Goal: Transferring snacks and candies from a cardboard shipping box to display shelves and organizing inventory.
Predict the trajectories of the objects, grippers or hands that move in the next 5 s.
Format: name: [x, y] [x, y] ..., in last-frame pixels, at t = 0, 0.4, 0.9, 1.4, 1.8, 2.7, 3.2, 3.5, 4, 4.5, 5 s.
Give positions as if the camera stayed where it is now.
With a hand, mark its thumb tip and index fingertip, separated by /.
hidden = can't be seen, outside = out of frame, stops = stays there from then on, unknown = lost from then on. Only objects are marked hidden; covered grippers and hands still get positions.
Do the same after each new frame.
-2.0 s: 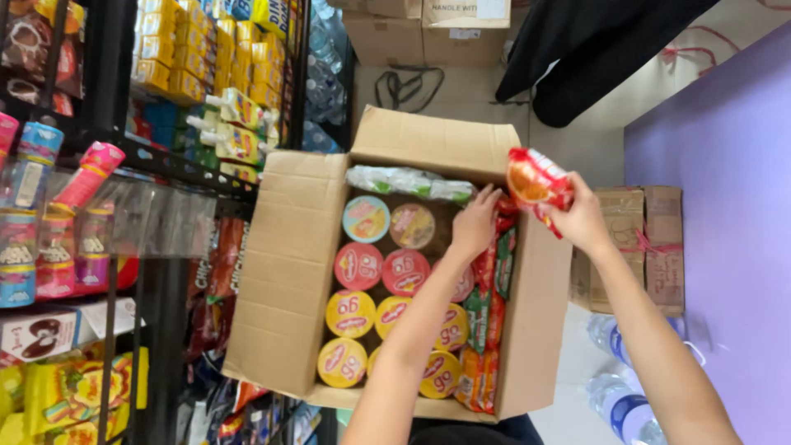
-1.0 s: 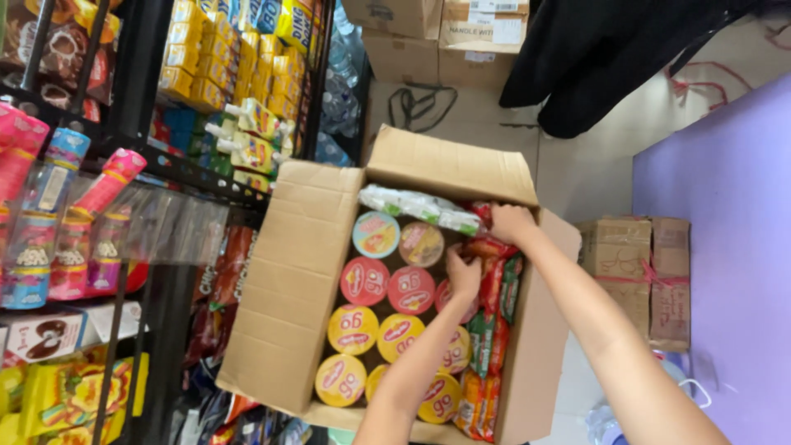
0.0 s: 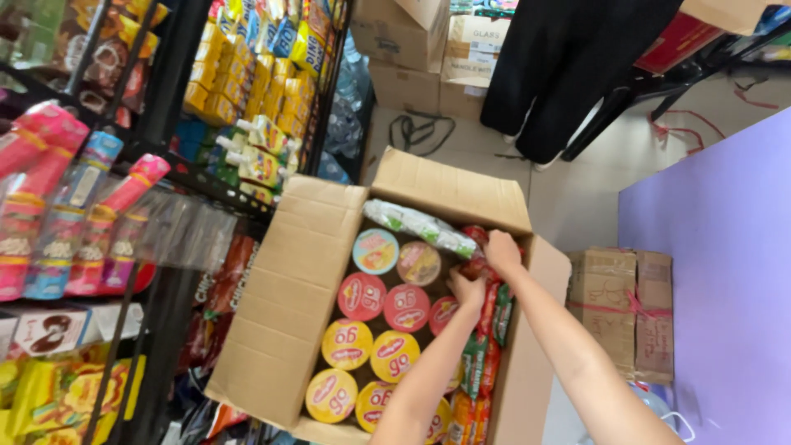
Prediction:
red noodle packet: [477, 237] [480, 239] [474, 233] [432, 245] stops
silver and green snack pack: [420, 227] [420, 227] [419, 222] [422, 224] [355, 230] stops
left hand: [485, 272]/[459, 264] [496, 280]/[477, 264] [437, 246]/[454, 225] [435, 239]/[448, 221] [427, 258]/[432, 234] outside unknown
right hand: [483, 237]/[488, 240] [488, 241]/[488, 238] [477, 262]/[474, 234] [469, 274]/[477, 235] [493, 266]/[497, 251] outside outside unknown

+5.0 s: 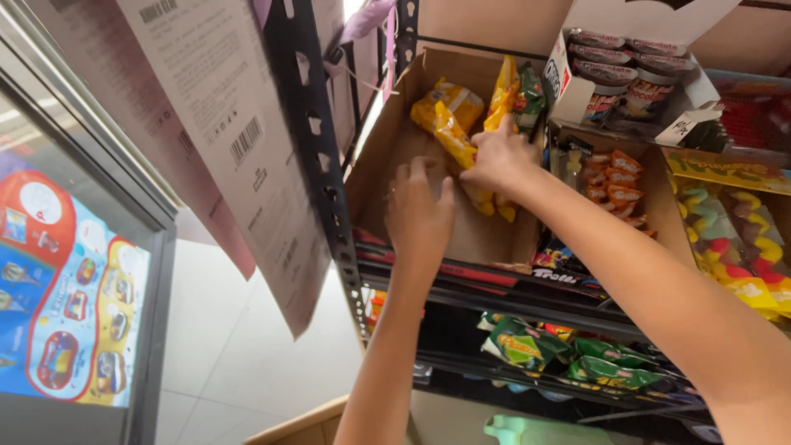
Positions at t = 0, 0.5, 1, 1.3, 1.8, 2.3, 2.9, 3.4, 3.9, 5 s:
pair of yellow noodle packets: [472, 161] [517, 194] [588, 303] [584, 354] outside outside outside outside outside outside
left hand: [450, 181]/[430, 161] [465, 221]/[410, 181] [599, 322]/[512, 258] [617, 383]/[520, 311] [648, 426]/[646, 418] outside outside outside outside outside
right hand: [463, 180]/[477, 151] [567, 228]/[572, 189] [615, 337]/[626, 258] [601, 399]/[596, 321] outside/[731, 408] outside outside outside outside outside

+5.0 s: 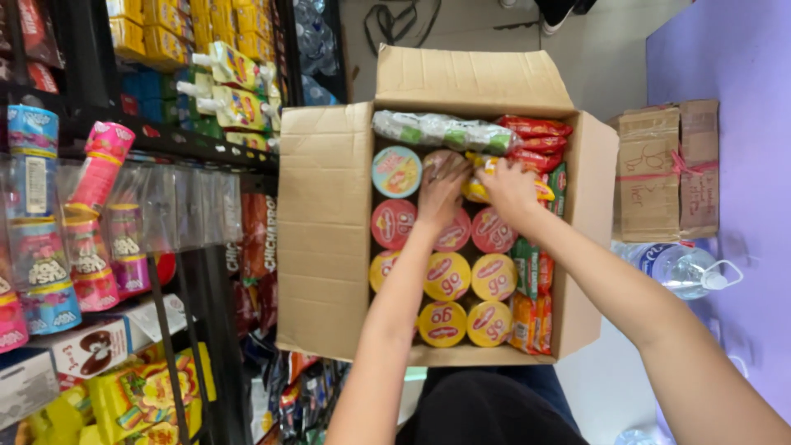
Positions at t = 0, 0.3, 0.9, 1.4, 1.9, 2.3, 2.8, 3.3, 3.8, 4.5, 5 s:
pair of yellow noodle packets: [504, 180] [511, 187] [483, 179] [504, 188] [502, 185] [490, 192] stops
left hand: [456, 195]/[469, 167] [457, 189]/[471, 162] [456, 181]/[469, 153] [491, 203]/[487, 176] [491, 207]/[489, 165] [454, 170]/[455, 138] [455, 180]/[448, 145] [463, 213]/[458, 200] [445, 303]/[437, 303] outside outside
right hand: [492, 190]/[483, 172] [483, 191]/[476, 171] [480, 192]/[485, 168] [516, 183]/[513, 175] [521, 186]/[521, 174] [533, 203]/[538, 183] [542, 215]/[549, 191] [545, 233]/[548, 213] [519, 274]/[510, 257] outside outside

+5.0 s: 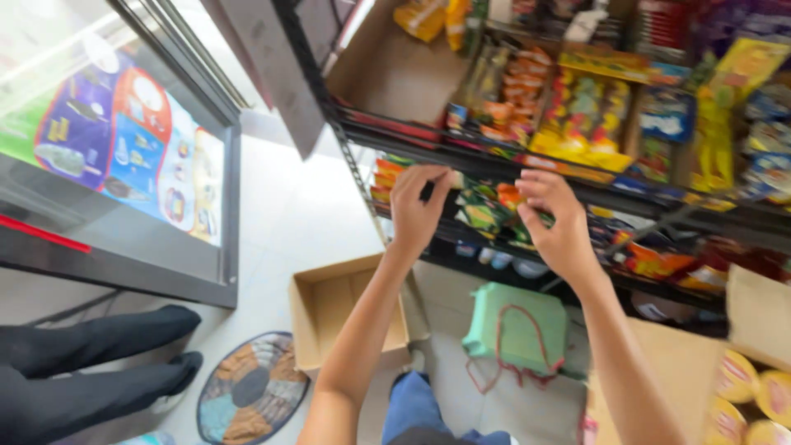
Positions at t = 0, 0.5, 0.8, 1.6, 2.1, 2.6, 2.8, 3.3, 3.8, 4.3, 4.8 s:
yellow noodle packet: [420, 17] [420, 17] outside outside [485, 51] [513, 143] [526, 168] [632, 285] outside outside outside
left hand: [454, 176]/[445, 177] [397, 9]/[392, 2] outside outside [406, 77]/[423, 40] [496, 116]/[506, 109] [514, 146]/[520, 140] [593, 246]/[624, 264] [664, 382]/[679, 396] outside outside
right hand: [523, 207]/[521, 187] [426, 49]/[419, 18] outside outside [522, 103]/[527, 99] [540, 151]/[547, 133] [529, 185]/[543, 163] [625, 300]/[652, 289] outside outside outside

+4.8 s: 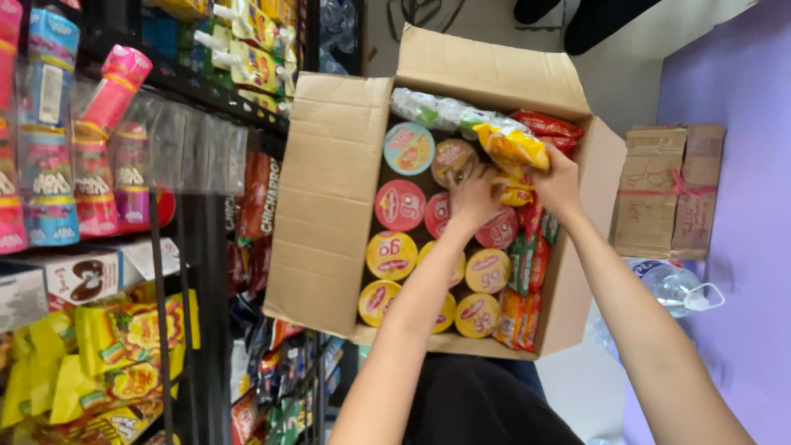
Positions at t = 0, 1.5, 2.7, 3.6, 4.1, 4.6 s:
pair of yellow noodle packets: [515, 190] [511, 180] [469, 190] stops
yellow noodle packet: [512, 148] [482, 136] [494, 147] [492, 162] [448, 172] [448, 172]
left hand: [501, 188]/[493, 171] [499, 180]/[492, 166] [459, 158]/[453, 129] [482, 224]/[473, 193] [392, 271]/[379, 264] outside
right hand: [529, 165]/[533, 144] [493, 153]/[491, 137] [511, 162]/[509, 145] [503, 166]/[503, 153] [511, 186]/[508, 179] [351, 332]/[340, 327]

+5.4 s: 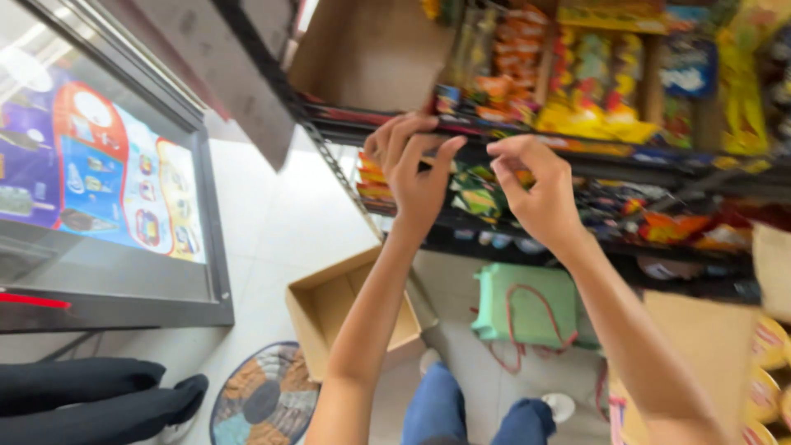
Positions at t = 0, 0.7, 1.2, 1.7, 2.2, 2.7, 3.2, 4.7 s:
yellow noodle packet: [431, 9] outside outside [462, 19] [617, 216] [722, 372] outside outside
green noodle packet: [451, 11] outside outside outside [671, 193] outside outside outside
left hand: [461, 139]/[445, 144] outside outside [453, 44]/outside [594, 213]/[584, 157] [690, 347]/[703, 340] [767, 362]/outside outside
right hand: [497, 162]/[495, 148] outside outside [546, 39]/outside [667, 253]/[713, 158] outside outside outside

